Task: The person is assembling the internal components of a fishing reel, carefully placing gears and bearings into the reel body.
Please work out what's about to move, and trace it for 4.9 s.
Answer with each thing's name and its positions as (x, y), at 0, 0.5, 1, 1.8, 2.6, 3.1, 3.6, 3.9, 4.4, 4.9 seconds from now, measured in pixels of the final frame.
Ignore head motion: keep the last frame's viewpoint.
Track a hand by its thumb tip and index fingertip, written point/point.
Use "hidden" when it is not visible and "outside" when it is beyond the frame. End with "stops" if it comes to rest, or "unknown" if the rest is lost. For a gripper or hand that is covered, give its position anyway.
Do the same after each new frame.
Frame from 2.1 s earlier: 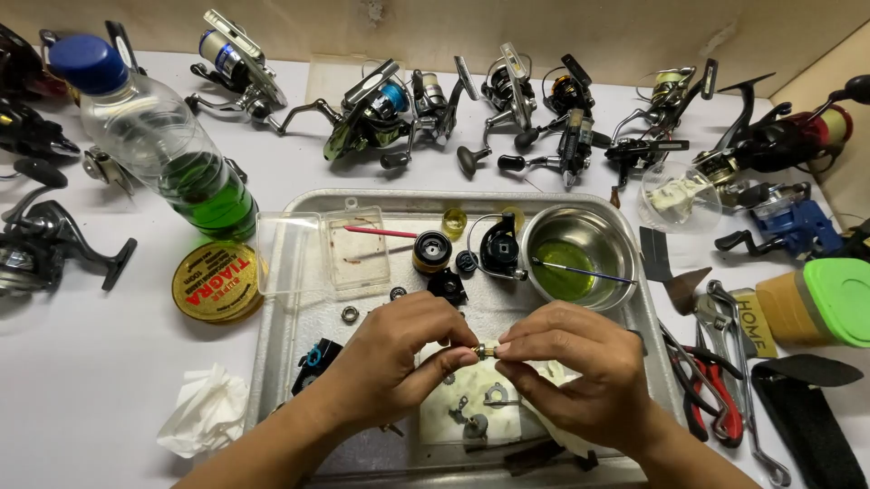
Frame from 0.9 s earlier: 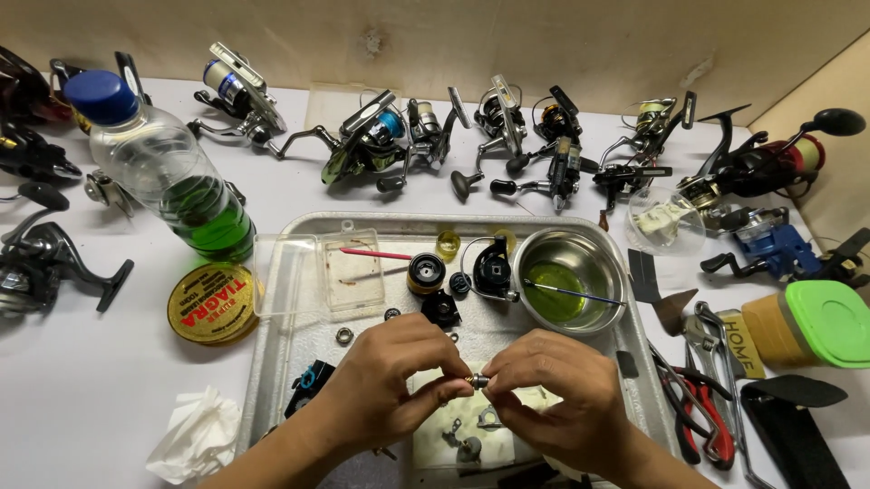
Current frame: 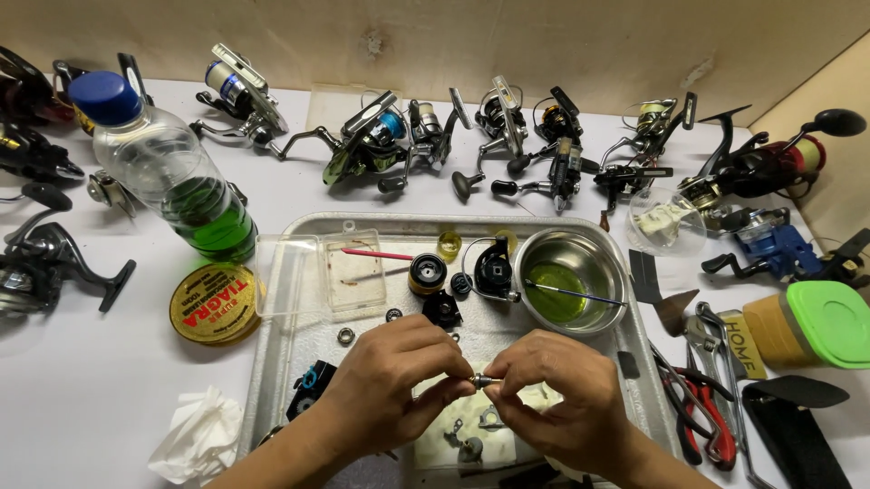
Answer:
brass pinion gear shaft with steel sleeve: (481, 380) (479, 366) (478, 363) (478, 369) (485, 396) (486, 398) (483, 389) (483, 388) (481, 376) (482, 368)
red-handled small paintbrush: (385, 254) (385, 254) (385, 254) (385, 254) (385, 254) (359, 250) (433, 166) (454, 202) (458, 211) (600, 297)
left hand: (480, 382)/(463, 380) (474, 371)/(464, 364) (471, 371)/(466, 361) (473, 378)/(470, 366) (468, 401)/(469, 389) (468, 406)/(468, 391) (468, 396)/(467, 383) (470, 394)/(465, 385) (469, 382)/(466, 375) (469, 375)/(467, 371)
right hand: (483, 389)/(504, 394) (491, 374)/(500, 369) (495, 365)/(496, 358) (493, 371)/(496, 364) (410, 267)/(419, 266) (379, 253)/(390, 251) (439, 186)/(434, 180) (452, 218)/(449, 209) (451, 222)/(455, 212) (595, 297)/(618, 285)

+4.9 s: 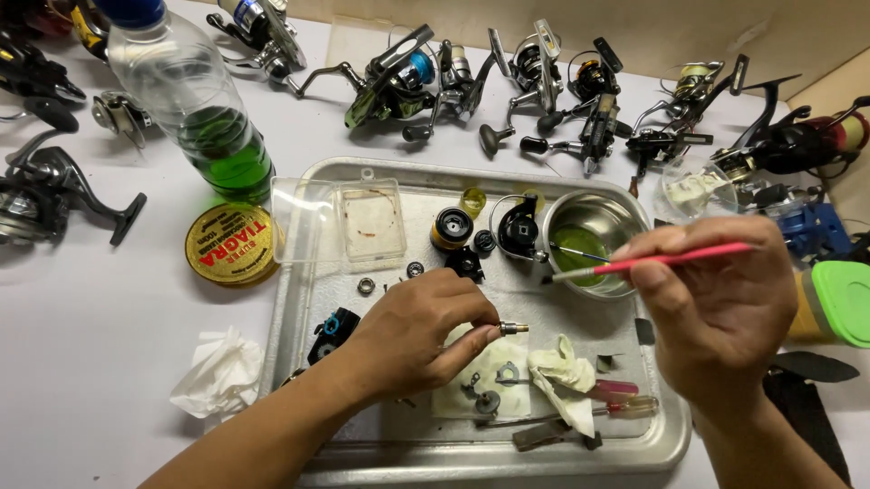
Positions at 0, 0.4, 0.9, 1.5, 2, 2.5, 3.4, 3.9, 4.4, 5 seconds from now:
brass pinion gear shaft with steel sleeve: (510, 327) (512, 336) (513, 340) (515, 352) (517, 352) (510, 335) (516, 338) (518, 349) (515, 350) (454, 263)
red-handled small paintbrush: (652, 261) (601, 318) (593, 320) (596, 319) (600, 332) (596, 344) (614, 346) (608, 334) (649, 302) (410, 169)
left hand: (497, 332)/(492, 329) (500, 338)/(493, 336) (502, 341)/(495, 337) (505, 346)/(502, 341) (512, 344)/(502, 341) (504, 334)/(488, 335) (506, 334)/(498, 334) (507, 344)/(514, 339) (498, 345)/(509, 340) (429, 255)/(435, 283)
right hand: (647, 260)/(674, 248) (608, 317)/(630, 304) (591, 319)/(617, 311) (595, 317)/(618, 309) (597, 332)/(621, 319) (592, 347)/(625, 338) (613, 348)/(648, 340) (604, 333)/(634, 325) (658, 306)/(686, 295) (423, 179)/(411, 164)

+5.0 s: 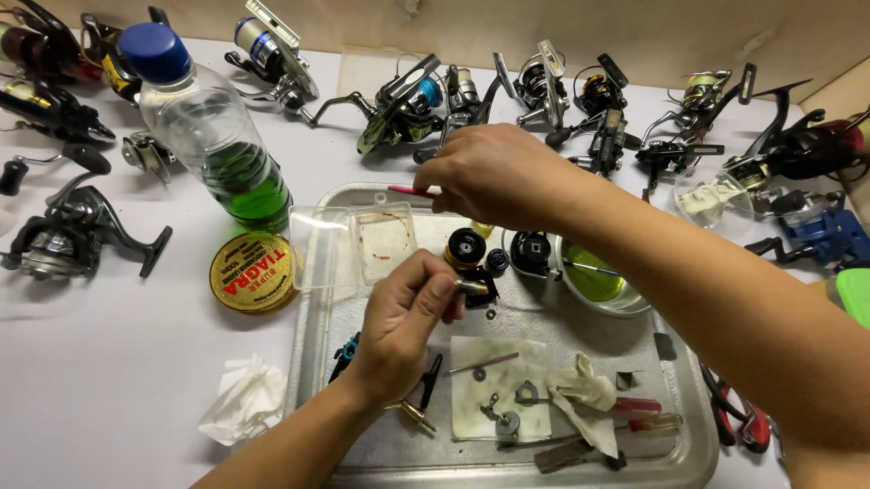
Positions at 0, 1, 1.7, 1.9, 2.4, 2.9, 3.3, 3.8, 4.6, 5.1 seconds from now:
brass pinion gear shaft with steel sleeve: (470, 287) (459, 266) (508, 308) (507, 308) (517, 319) (540, 315) (546, 320) (544, 325) (560, 345) (576, 337)
red-handled small paintbrush: (424, 193) (437, 214) stops
black reel body with blue trim: (349, 356) (349, 356) (349, 356) (349, 356) (349, 356) (349, 356) (349, 356) (364, 358) (435, 379) (509, 366)
left hand: (447, 279)/(453, 306) (438, 269)/(447, 268) (490, 310)/(494, 306) (489, 308)/(493, 305) (501, 324)/(500, 316) (377, 319)/(407, 329) (366, 353)/(344, 324) (387, 360)/(355, 294) (439, 398)/(433, 352) (519, 397)/(512, 345)
right hand: (437, 202)/(424, 188) (526, 232)/(531, 231) (516, 320)/(524, 302) (520, 328)/(529, 308) (525, 328)/(534, 316) (554, 322)/(562, 316) (556, 329)/(567, 327) (556, 335)/(564, 334) (579, 350)/(586, 348) (593, 338)/(604, 333)

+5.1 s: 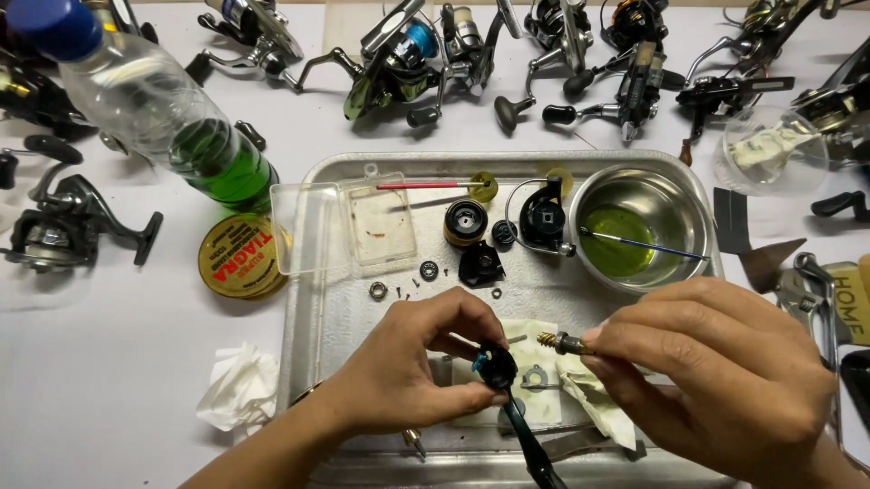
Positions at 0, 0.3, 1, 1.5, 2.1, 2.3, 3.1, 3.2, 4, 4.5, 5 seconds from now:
brass pinion gear shaft with steel sleeve: (565, 342) (568, 337) (501, 400) (500, 392) (534, 359) (532, 357) (497, 347) (464, 339) (393, 284) (333, 250) (344, 255)
black reel body with blue trim: (495, 368) (484, 361) (478, 376) (474, 377) (425, 375) (420, 372) (400, 390) stops
left hand: (506, 401)/(500, 344) (496, 396)/(493, 342) (494, 398)/(492, 352) (489, 394)/(487, 355) (443, 397)/(435, 361) (442, 393)/(424, 357) (416, 319)/(420, 306) (424, 327)/(433, 320) (382, 305)/(391, 290) (330, 273)/(335, 253) (340, 278)/(346, 260)
right hand: (586, 345)/(600, 338) (586, 341)/(600, 331) (522, 415)/(524, 399) (529, 411)/(521, 391) (547, 364)/(559, 358) (540, 360)/(552, 357) (514, 349)/(527, 337) (479, 341)/(488, 329) (390, 288)/(392, 271) (392, 313)/(382, 278) (362, 302)/(378, 297)

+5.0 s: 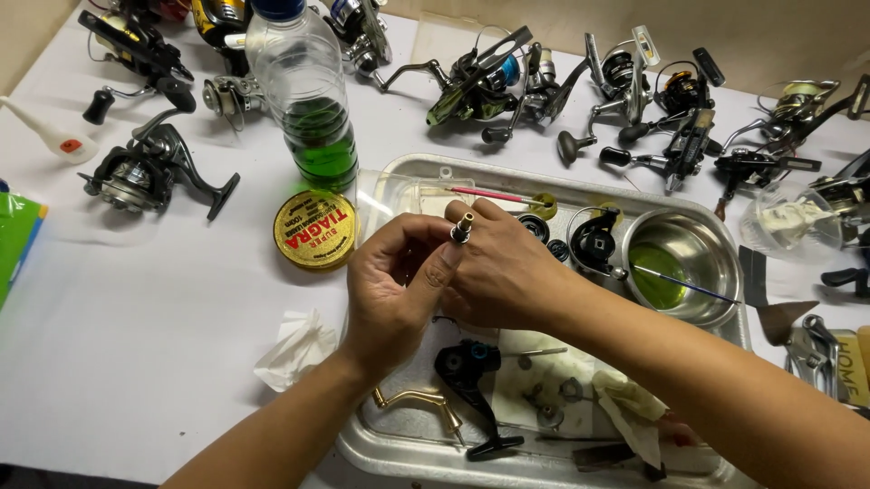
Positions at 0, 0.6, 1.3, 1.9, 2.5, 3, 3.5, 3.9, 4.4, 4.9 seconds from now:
brass pinion gear shaft with steel sleeve: (462, 230) (522, 284) (532, 304) (533, 307) (532, 304) (531, 301) (527, 290) (528, 295) (528, 294) (608, 314)
silver ball bearing: hidden (582, 292) (554, 306) (545, 308) (543, 305) (541, 299) (534, 289) (535, 295) (534, 294) hidden
left hand: (457, 249)/(459, 235) (506, 290)/(509, 283) (519, 308)/(523, 300) (522, 309)/(525, 302) (523, 309)/(526, 301) (519, 305)/(524, 300) (512, 296)/(516, 293) (514, 298)/(518, 297) (513, 297)/(517, 297) (506, 359)/(484, 323)
right hand: (432, 284)/(450, 282) (571, 299)/(582, 274) (551, 311)/(553, 289) (541, 310)/(544, 289) (533, 311)/(544, 286) (527, 308)/(538, 282) (540, 293)/(550, 270) (538, 295)/(545, 279) (540, 294)/(545, 282) (624, 318)/(634, 304)

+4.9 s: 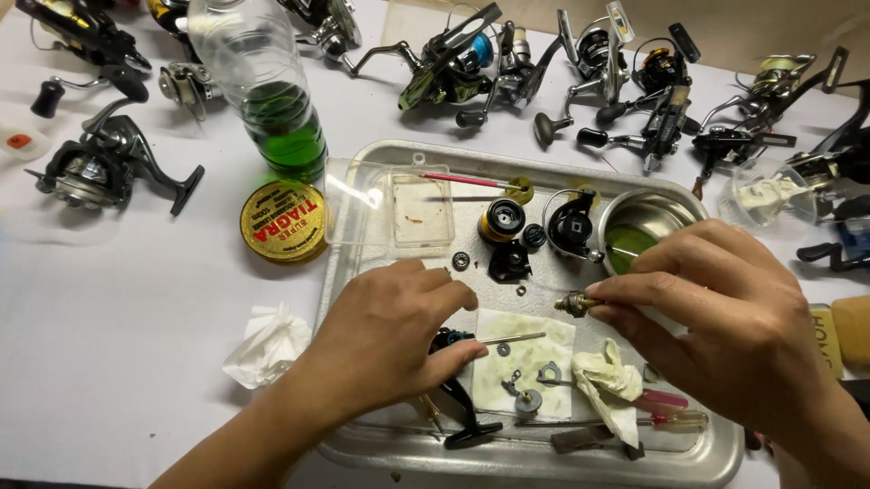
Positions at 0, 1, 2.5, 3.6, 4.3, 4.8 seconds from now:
brass pinion gear shaft with steel sleeve: (575, 303) (580, 395) (552, 397) (519, 396) stops
black reel body with blue trim: (449, 348) (504, 375) (509, 381) stops
left hand: (479, 351)/(457, 315) (518, 416)/(525, 364) (519, 425)/(509, 367) (522, 411)/(513, 369) stops
right hand: (591, 306)/(600, 292) (601, 402)/(605, 380) (556, 401)/(578, 394) (529, 413)/(544, 396) stops

